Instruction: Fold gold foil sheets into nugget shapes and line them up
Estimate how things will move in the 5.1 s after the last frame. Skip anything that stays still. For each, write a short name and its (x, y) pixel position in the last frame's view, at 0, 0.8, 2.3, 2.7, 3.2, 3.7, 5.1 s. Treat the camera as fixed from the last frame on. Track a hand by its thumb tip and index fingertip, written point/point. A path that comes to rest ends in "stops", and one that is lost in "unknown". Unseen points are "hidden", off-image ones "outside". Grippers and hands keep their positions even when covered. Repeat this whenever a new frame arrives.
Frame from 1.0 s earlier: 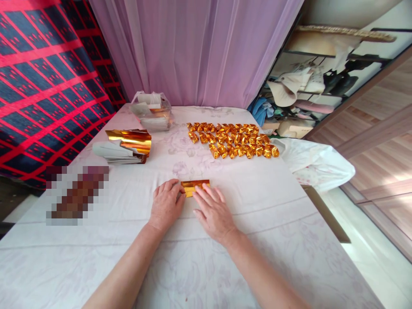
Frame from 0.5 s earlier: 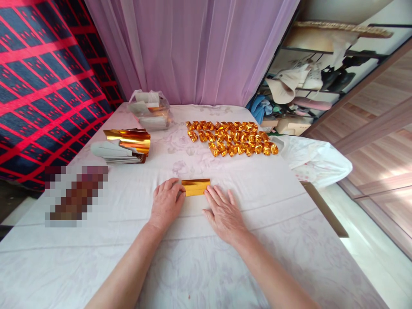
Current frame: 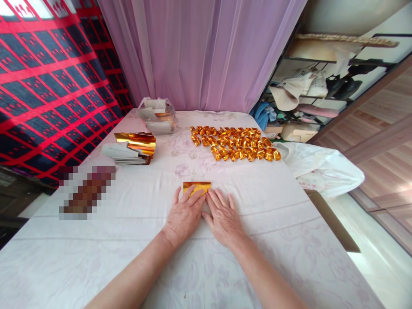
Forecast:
gold foil sheet with white backing: (197, 189) (197, 190) (197, 189) (197, 190) (198, 188) (198, 189) (200, 201)
left hand: (197, 206)/(204, 196) (178, 210)/(185, 199) (195, 209)/(198, 195) (195, 212)/(197, 198) (184, 196)/(182, 185) (184, 198)/(186, 194) (186, 197)/(188, 180)
right hand: (203, 211)/(204, 193) (204, 210)/(204, 194) (207, 210)/(207, 194) (207, 210)/(207, 194) (210, 210)/(208, 193) (216, 197)/(212, 189) (215, 194)/(214, 196)

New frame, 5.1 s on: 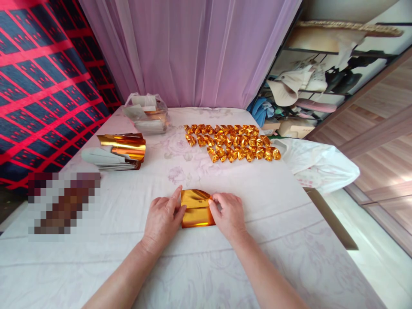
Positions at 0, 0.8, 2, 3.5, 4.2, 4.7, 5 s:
left hand: (181, 205)/(183, 186) (181, 212)/(193, 208) (189, 217)/(192, 208) (205, 234)/(205, 215) stops
right hand: (212, 200)/(211, 202) (213, 200)/(212, 196) (213, 210)/(211, 212) (210, 202)/(211, 205) (212, 201)/(213, 205) (211, 201)/(212, 200) (211, 201)/(212, 200)

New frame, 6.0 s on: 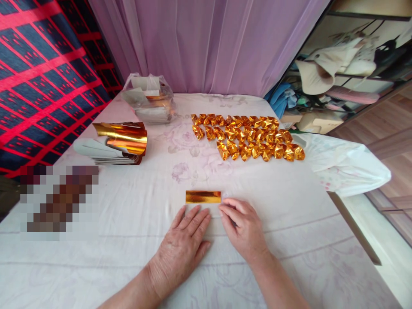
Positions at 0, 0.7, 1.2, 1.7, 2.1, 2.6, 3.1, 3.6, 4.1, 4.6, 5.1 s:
left hand: (211, 241)/(212, 217) (211, 241)/(212, 218) (211, 241)/(212, 218) (209, 240)/(212, 217) (209, 240)/(212, 217) (209, 240)/(211, 218) (210, 239)/(214, 219) (210, 239)/(212, 219) (199, 239)/(202, 218) (186, 239)/(190, 219) (186, 237)/(190, 218)
right hand: (224, 211)/(218, 208) (223, 210)/(219, 208) (220, 210)/(219, 209) (219, 210)/(219, 208) (217, 211)/(219, 207) (222, 213)/(218, 209) (220, 210)/(218, 209) (219, 211)/(217, 208) (219, 211)/(217, 207) (219, 210)/(217, 207) (214, 223)/(205, 210)

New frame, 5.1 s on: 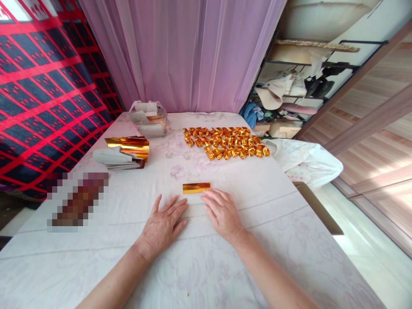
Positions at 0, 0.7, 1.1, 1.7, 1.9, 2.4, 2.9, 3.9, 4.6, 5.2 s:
left hand: (185, 220)/(188, 207) (184, 219)/(187, 207) (200, 220)/(200, 202) (187, 221)/(189, 206) (182, 215)/(183, 207) (190, 202)/(188, 192) (189, 201)/(189, 196) (189, 201)/(190, 199) (197, 212)/(197, 206) (189, 201)/(188, 196)
right hand: (206, 205)/(199, 197) (212, 213)/(210, 202) (212, 213)/(210, 201) (212, 213)/(210, 202) (212, 213)/(210, 202) (220, 198)/(215, 195) (212, 196)/(207, 191) (215, 192)/(211, 195) (216, 191)/(215, 192) (216, 193)/(214, 193)

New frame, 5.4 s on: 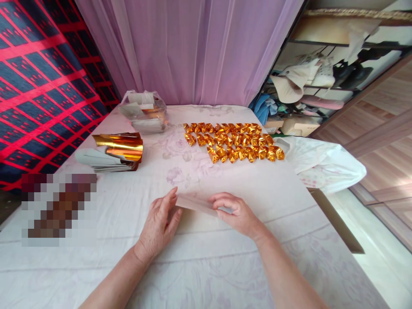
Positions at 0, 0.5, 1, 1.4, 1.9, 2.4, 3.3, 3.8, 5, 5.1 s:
gold foil sheet with white backing: (196, 204) (192, 211) (187, 217) (192, 217) (192, 216) (192, 217) (188, 212) (192, 208) stops
left hand: (176, 210)/(178, 190) (169, 207)/(178, 205) (170, 204)/(178, 200) (175, 208)/(181, 204) (185, 222)/(189, 219) (187, 226)/(189, 222) (192, 226)/(185, 204) (187, 218)/(185, 202) (179, 216)/(191, 213) (178, 215)/(189, 212)
right hand: (216, 210)/(213, 212) (215, 213)/(209, 219) (209, 219)/(205, 226) (211, 214)/(207, 220) (212, 214)/(208, 219) (210, 211)/(202, 201) (205, 213)/(203, 216) (202, 213)/(198, 202) (205, 207)/(203, 201) (205, 208)/(203, 205)

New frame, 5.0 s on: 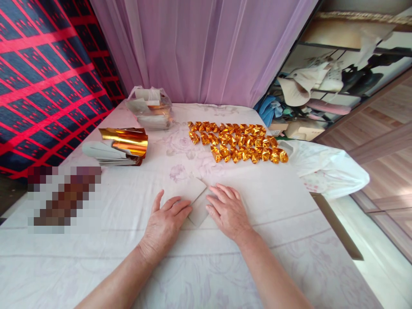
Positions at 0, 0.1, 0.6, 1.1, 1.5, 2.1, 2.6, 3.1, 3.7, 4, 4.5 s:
left hand: (181, 212)/(193, 210) (180, 211)/(191, 208) (183, 217)/(186, 203) (188, 223)/(189, 208) (188, 220)/(189, 208) (188, 213)/(189, 208) (186, 211)/(188, 208) (183, 221)/(186, 216) (180, 211)/(181, 210) (179, 207)/(182, 198) (190, 220)/(193, 205)
right hand: (207, 204)/(205, 199) (207, 205)/(205, 203) (201, 223)/(199, 213) (200, 220)/(197, 211) (198, 215)/(197, 211) (200, 219)/(196, 207) (210, 211)/(198, 206) (208, 218)/(200, 215) (207, 208)/(206, 212) (207, 205)/(209, 212) (208, 204)/(209, 210)

